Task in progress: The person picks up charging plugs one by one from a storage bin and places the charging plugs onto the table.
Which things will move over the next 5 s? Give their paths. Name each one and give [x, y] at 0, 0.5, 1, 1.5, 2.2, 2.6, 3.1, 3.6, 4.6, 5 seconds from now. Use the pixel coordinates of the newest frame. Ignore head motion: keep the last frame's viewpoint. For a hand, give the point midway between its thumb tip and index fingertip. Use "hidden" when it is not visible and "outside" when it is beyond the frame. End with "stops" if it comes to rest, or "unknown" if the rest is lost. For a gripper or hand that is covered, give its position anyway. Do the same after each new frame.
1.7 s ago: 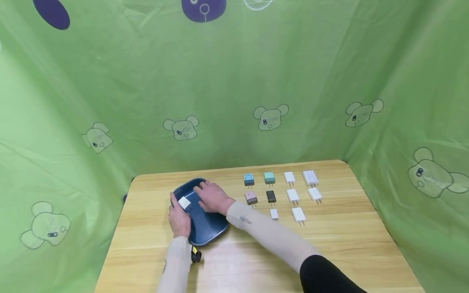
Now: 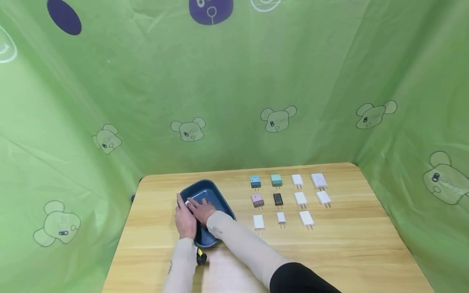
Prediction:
white charging plug: [189, 203] hidden hidden hidden [198, 206] [200, 204] [213, 200] [232, 198] [298, 193] [319, 199]
right hand: [207, 211] [208, 214] [204, 213] [207, 216] [208, 205] [211, 203] [223, 200] [240, 198] [305, 190] [328, 197]

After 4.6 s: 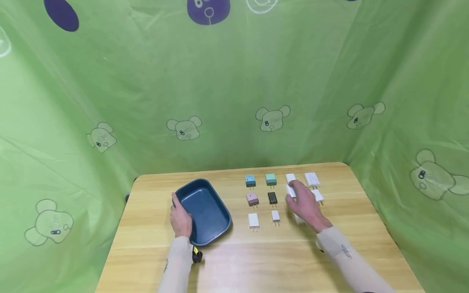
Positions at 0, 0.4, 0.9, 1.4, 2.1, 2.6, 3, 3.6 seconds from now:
white charging plug: [292, 191] [312, 197] [322, 209] [323, 215] stops
right hand: [299, 188] [320, 195] [331, 207] [331, 214] [331, 216] [332, 214] [331, 214] [336, 211]

